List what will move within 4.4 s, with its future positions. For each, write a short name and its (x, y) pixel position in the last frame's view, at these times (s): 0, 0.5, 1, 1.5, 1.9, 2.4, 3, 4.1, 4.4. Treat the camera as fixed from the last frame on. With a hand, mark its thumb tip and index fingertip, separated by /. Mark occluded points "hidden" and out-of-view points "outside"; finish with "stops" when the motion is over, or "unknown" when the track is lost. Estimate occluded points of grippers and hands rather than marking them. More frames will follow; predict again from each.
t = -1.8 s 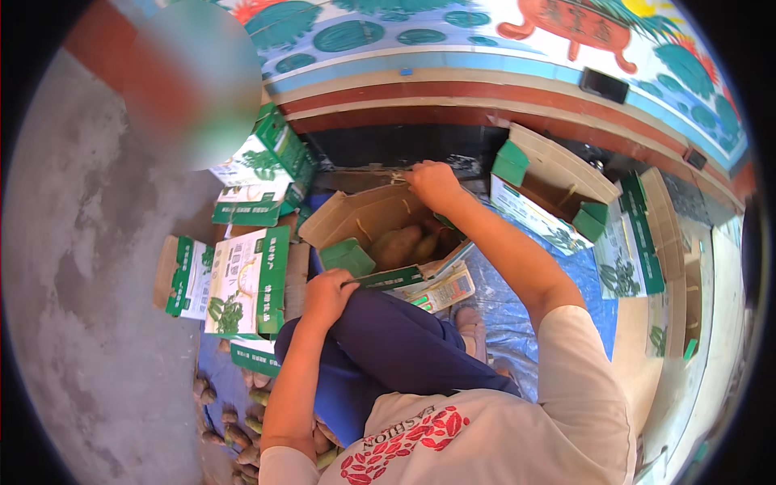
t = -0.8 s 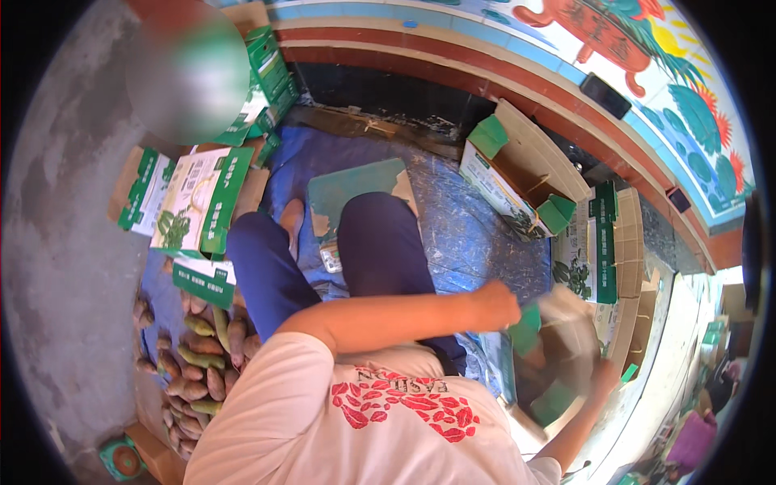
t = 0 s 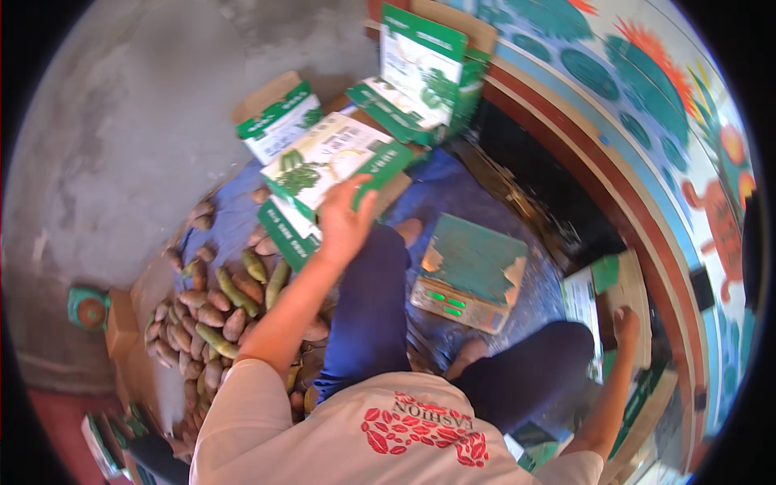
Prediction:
open green and white carton: (604, 313) (604, 313) (604, 313) (604, 313) (608, 249) (503, 240) (500, 239) (502, 245) (517, 244)
left hand: (374, 195)/(368, 180) (411, 203)/(403, 177) (402, 197)/(393, 176) (412, 196)/(404, 177) (415, 203)/(407, 182) (381, 195)/(373, 178) (400, 192)/(393, 175) (317, 247)/(310, 239) (312, 339)/(303, 330)
right hand: (618, 312)/(623, 308) (574, 323)/(582, 313) (574, 326)/(580, 321) (606, 344)/(610, 344) (607, 291)/(614, 293) (523, 280)/(526, 276) (520, 284)/(523, 281) (576, 257)/(575, 243) (589, 257)/(589, 257)

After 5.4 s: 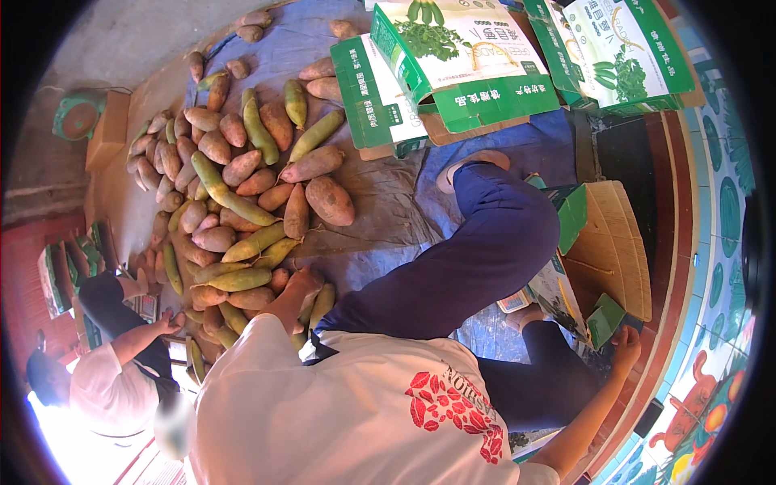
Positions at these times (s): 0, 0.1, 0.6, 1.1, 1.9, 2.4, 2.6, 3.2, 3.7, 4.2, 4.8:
open green and white carton: (588, 264) (589, 268) (583, 259) (572, 252) (571, 247) (577, 245) (578, 246) (572, 239) (566, 236) (574, 241) (564, 229)
long reddish sweet potato: (313, 164) (313, 164) (313, 164) (313, 164) (374, 149) (585, 165) (607, 235) (575, 242) hidden hidden hidden
left hand: (324, 284)/(317, 272) (325, 290)/(317, 272) (326, 295)/(317, 263) (366, 240)/(356, 206) (380, 167)/(363, 135) (574, 177)/(576, 127) (595, 238)/(604, 191) (558, 255)/(576, 224) (539, 248)/(551, 231) (553, 235)/(557, 220) (524, 129)/(521, 123)
right hand: (628, 327)/(624, 328) (627, 331)/(624, 333) (625, 321)/(622, 323) (624, 320)/(622, 321) (616, 316)/(617, 316) (584, 300)/(589, 290) (556, 298)/(568, 282) (555, 285)/(552, 283) (553, 281)/(552, 280) (551, 279)/(548, 277) (550, 268)/(548, 265)

